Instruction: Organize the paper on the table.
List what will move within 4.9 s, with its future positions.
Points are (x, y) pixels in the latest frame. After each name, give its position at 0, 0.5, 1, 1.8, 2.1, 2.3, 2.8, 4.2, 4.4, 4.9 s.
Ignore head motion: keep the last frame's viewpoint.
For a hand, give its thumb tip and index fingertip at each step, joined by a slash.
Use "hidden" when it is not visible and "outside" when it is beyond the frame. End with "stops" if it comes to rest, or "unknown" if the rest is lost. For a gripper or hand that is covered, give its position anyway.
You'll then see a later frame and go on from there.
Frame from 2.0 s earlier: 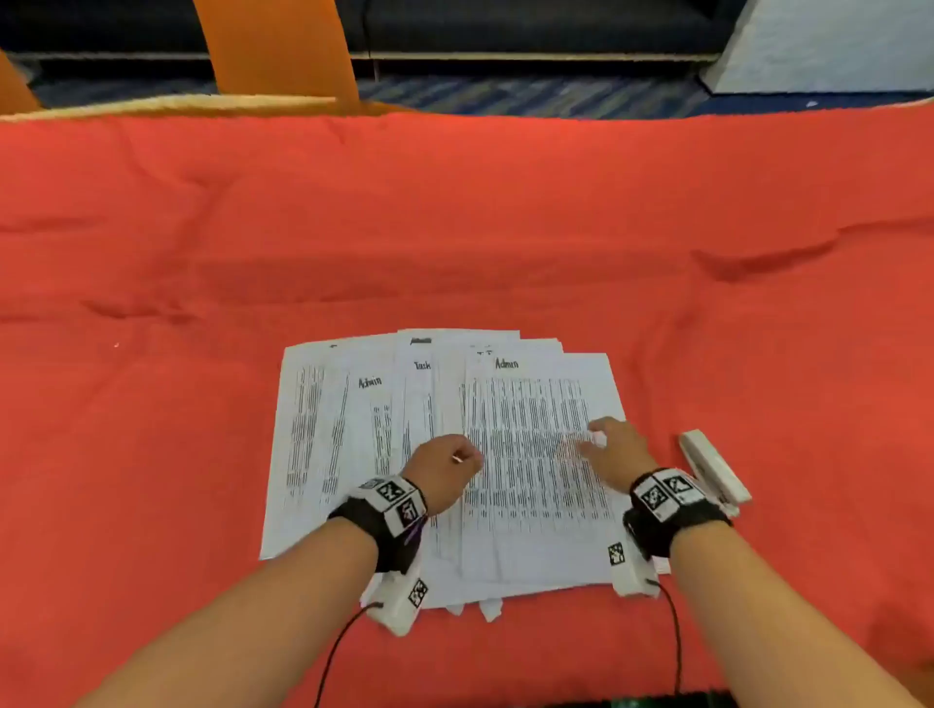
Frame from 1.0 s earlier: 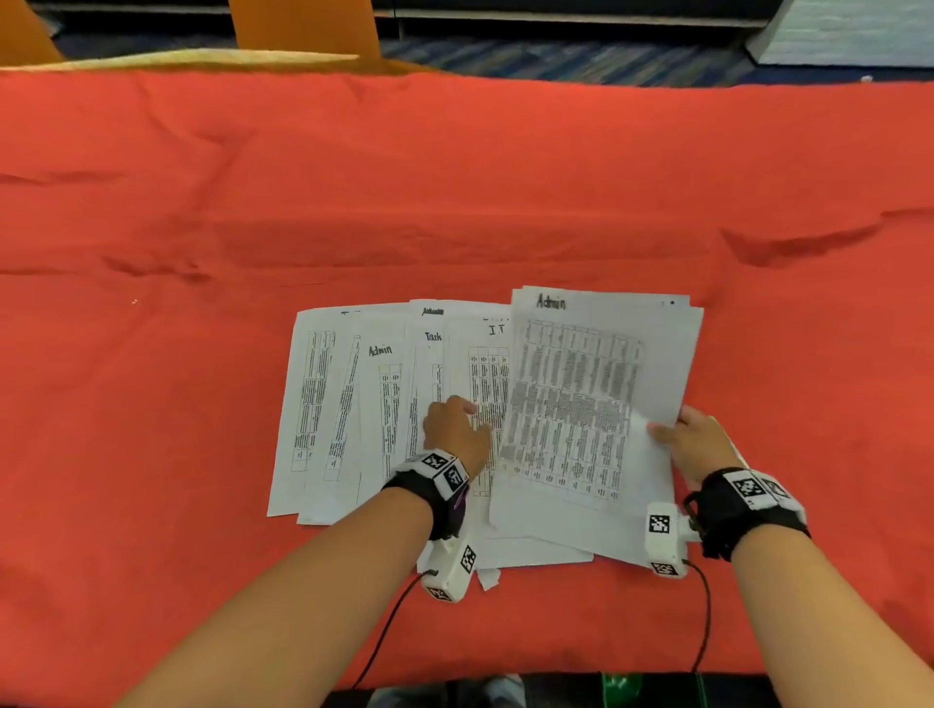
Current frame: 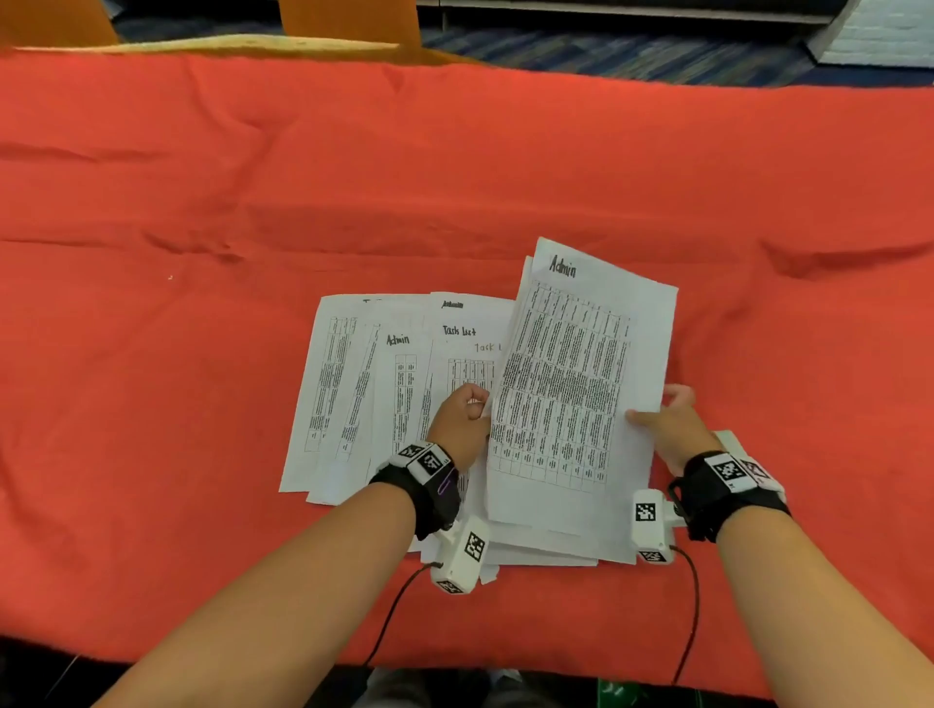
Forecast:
stack of printed white paper: (579, 397) (615, 406) (593, 424) (539, 390) (515, 327) (506, 305) (634, 351) (501, 299) (483, 298) (473, 293)
left hand: (491, 417)/(495, 408) (470, 452)/(426, 408) (441, 431)/(416, 403) (461, 357)/(469, 355) (456, 344)/(438, 315) (439, 323)/(429, 314) (454, 427)/(406, 394) (420, 334)/(419, 319) (423, 318)/(385, 290) (410, 291)/(392, 268)
right hand: (628, 413)/(649, 390) (657, 436)/(660, 411) (639, 448)/(640, 417) (597, 399)/(613, 359) (577, 351)/(578, 314) (581, 335)/(577, 296) (676, 399)/(679, 363) (575, 335)/(571, 295) (554, 338)/(563, 294) (519, 319)/(528, 296)

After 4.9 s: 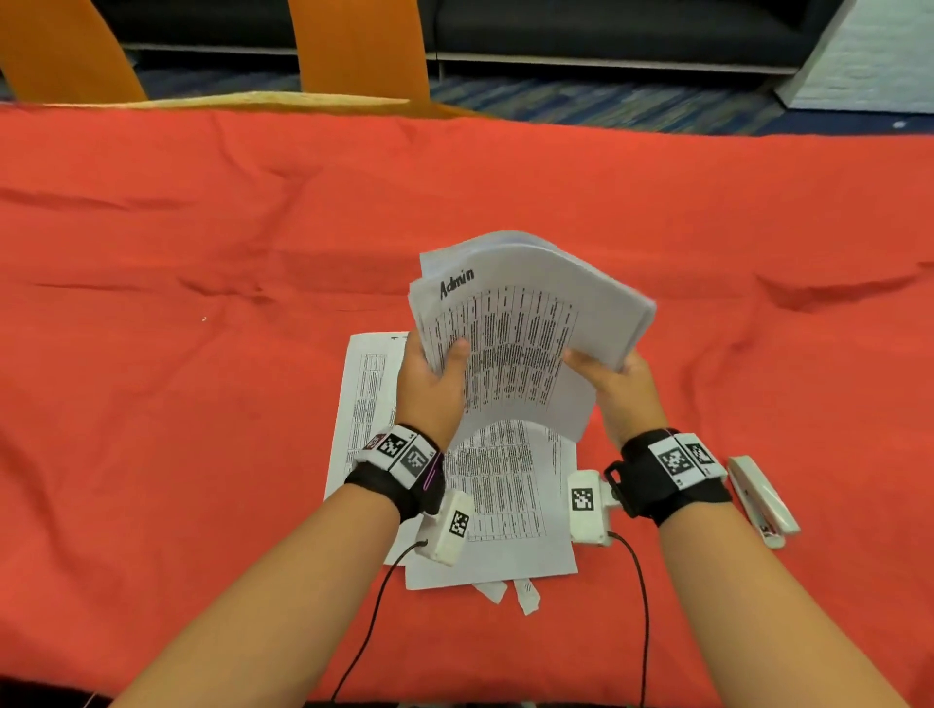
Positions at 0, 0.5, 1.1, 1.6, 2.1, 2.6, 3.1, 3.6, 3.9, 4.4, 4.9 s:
stack of printed white paper: (521, 336) (520, 350) (522, 345) (506, 357) (458, 324) (254, 444) (243, 470) stops
stack of printed white paper: (474, 474) (474, 474) (474, 474) (474, 474) (474, 474) (456, 456) (476, 448) (552, 436) (536, 436) (502, 422) (563, 419)
left hand: (463, 335)/(441, 313) (478, 342)/(451, 317) (474, 322)/(464, 302) (462, 369)/(450, 347) (392, 365)/(397, 338) (201, 461)/(195, 449) (271, 436)/(251, 416) (431, 455)/(387, 426) (412, 447)/(420, 437) (436, 445)/(454, 413) (400, 460)/(362, 427)
right hand: (561, 358)/(567, 337) (620, 265)/(597, 302) (572, 330)/(583, 306) (534, 382)/(544, 355) (497, 379)/(502, 362) (509, 464)/(553, 437) (560, 456)/(581, 452) (615, 443)/(619, 436) (589, 443)/(594, 424) (555, 436)/(576, 408) (603, 442)/(610, 423)

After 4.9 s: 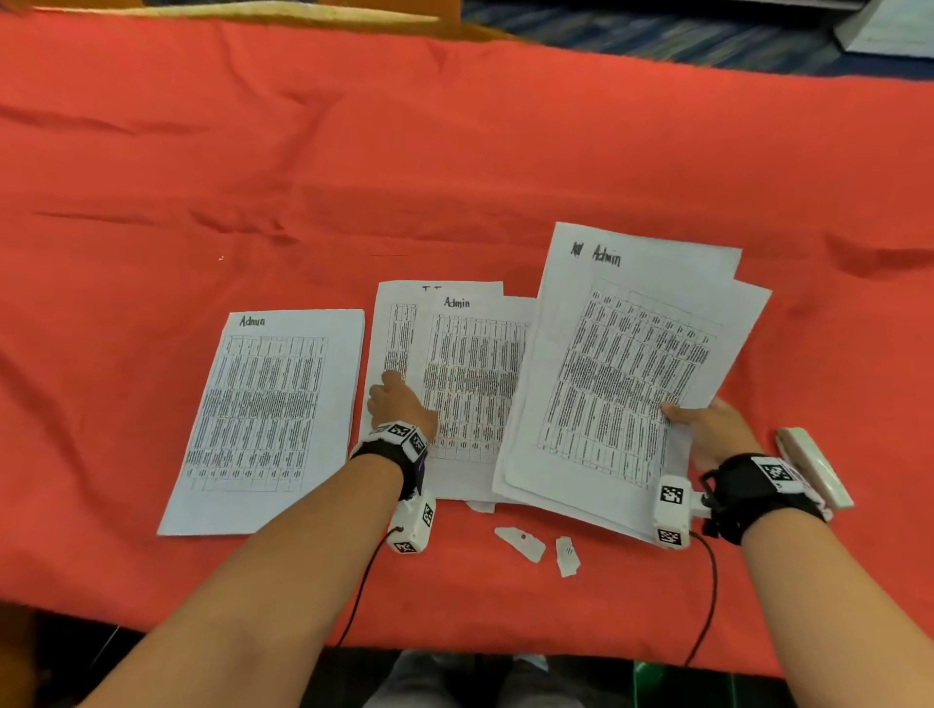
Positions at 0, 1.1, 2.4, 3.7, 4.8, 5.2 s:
stack of printed white paper: (620, 382) (582, 382) (622, 358) (628, 271) (623, 258) (609, 258)
left hand: (434, 416)/(393, 381) (475, 399)/(477, 386) (397, 385)/(392, 374) (500, 303)/(485, 274) (518, 258)/(494, 235) (506, 251)/(485, 230)
right hand: (653, 407)/(659, 388) (620, 400)/(625, 374) (654, 393)/(655, 369) (630, 310)/(641, 277) (607, 284)/(615, 261) (602, 280)/(619, 250)

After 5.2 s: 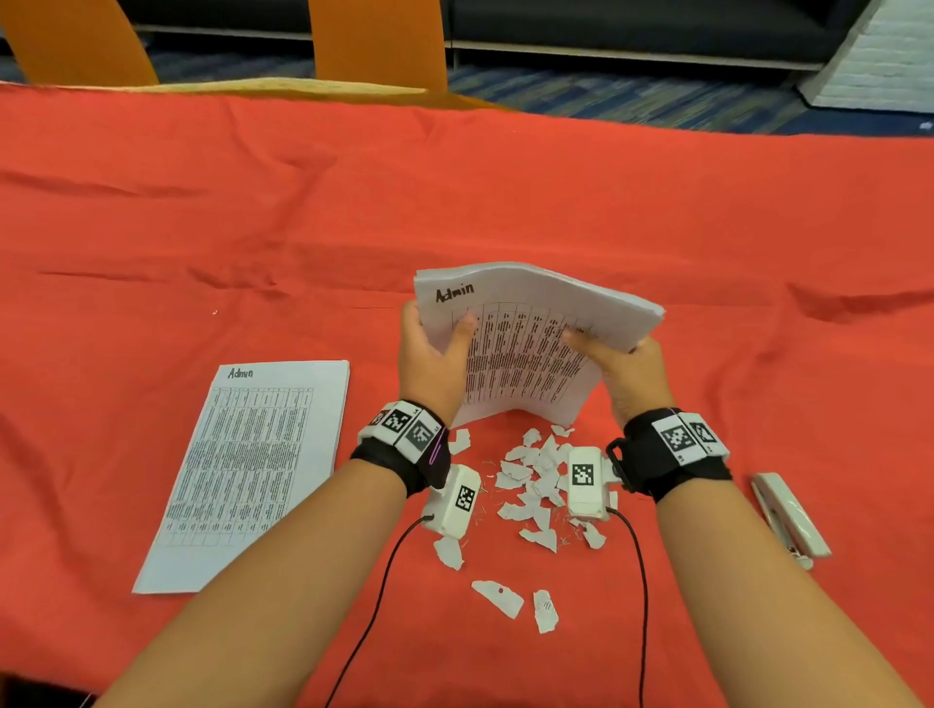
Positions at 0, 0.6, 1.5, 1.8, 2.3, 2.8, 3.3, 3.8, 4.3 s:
stack of printed white paper: (525, 343) (524, 341) (313, 376) (265, 451) (275, 465) (293, 434) (537, 316) (553, 334) (555, 267)
left hand: (471, 313)/(450, 295) (463, 336)/(449, 314) (236, 371)/(234, 358) (195, 445)/(195, 436) (205, 454)/(202, 458) (225, 414)/(227, 407) (449, 344)/(450, 316) (489, 345)/(482, 322) (518, 333)/(507, 328)
right hand: (563, 337)/(578, 310) (551, 357)/(565, 330) (354, 389)/(362, 382) (299, 456)/(308, 444) (316, 454)/(328, 458) (335, 430)/(349, 422) (591, 360)/(582, 337) (596, 378)/(591, 361) (652, 370)/(644, 349)

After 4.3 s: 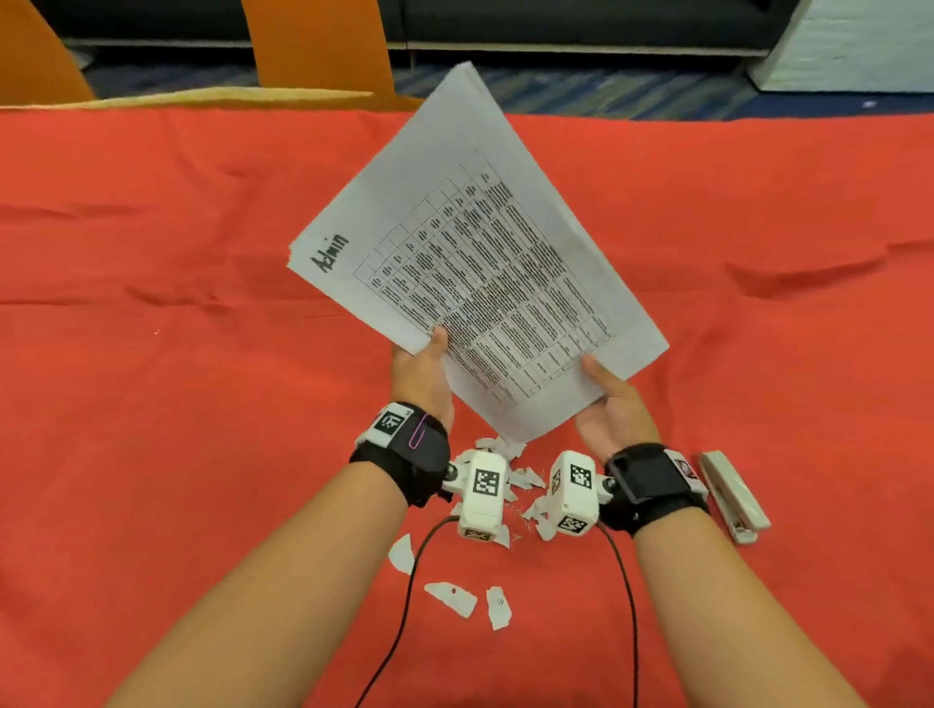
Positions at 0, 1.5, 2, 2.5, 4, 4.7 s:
stack of printed white paper: (479, 263) (512, 361) (513, 380) (530, 348) (521, 345) (530, 323)
left hand: (447, 331)/(436, 326) (413, 367)/(406, 351) (409, 387)/(404, 363) (437, 341)/(428, 326) (437, 311)/(444, 305) (440, 277)/(443, 274)
right hand: (580, 358)/(575, 338) (586, 383)/(593, 363) (589, 402)/(595, 373) (606, 364)/(630, 342) (565, 345)/(568, 318) (572, 311)/(576, 295)

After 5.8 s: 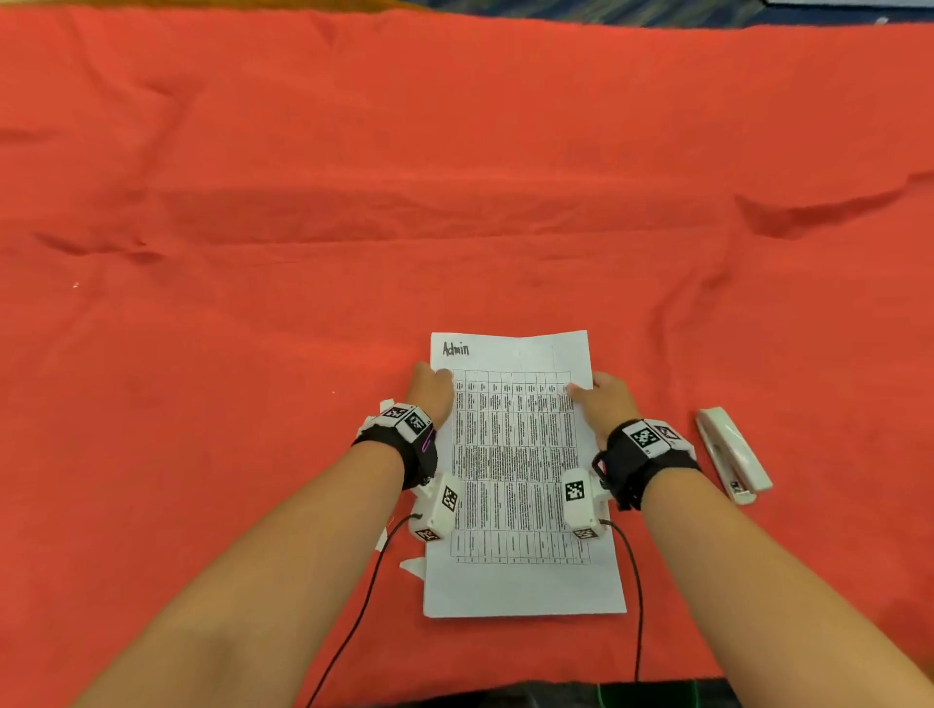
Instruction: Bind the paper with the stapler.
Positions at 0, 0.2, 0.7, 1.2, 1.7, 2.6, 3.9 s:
stack of printed white paper: (518, 470) (518, 472) (521, 470) (524, 470) (525, 479) (525, 487) (454, 383)
white stapler: (733, 454) (733, 454) (723, 448) (503, 266) (455, 291) (452, 298) (685, 356)
left hand: (444, 377)/(444, 378) (437, 378)/(440, 380) (436, 376)/(437, 379) (437, 372)/(440, 374) (435, 371)/(440, 372) (444, 396)/(440, 395) (365, 400)/(374, 385)
right hand: (568, 385)/(564, 385) (568, 385)/(566, 387) (703, 445)/(744, 458) (496, 262)/(514, 252) (437, 289)/(469, 283) (433, 279)/(442, 293) (663, 343)/(669, 367)

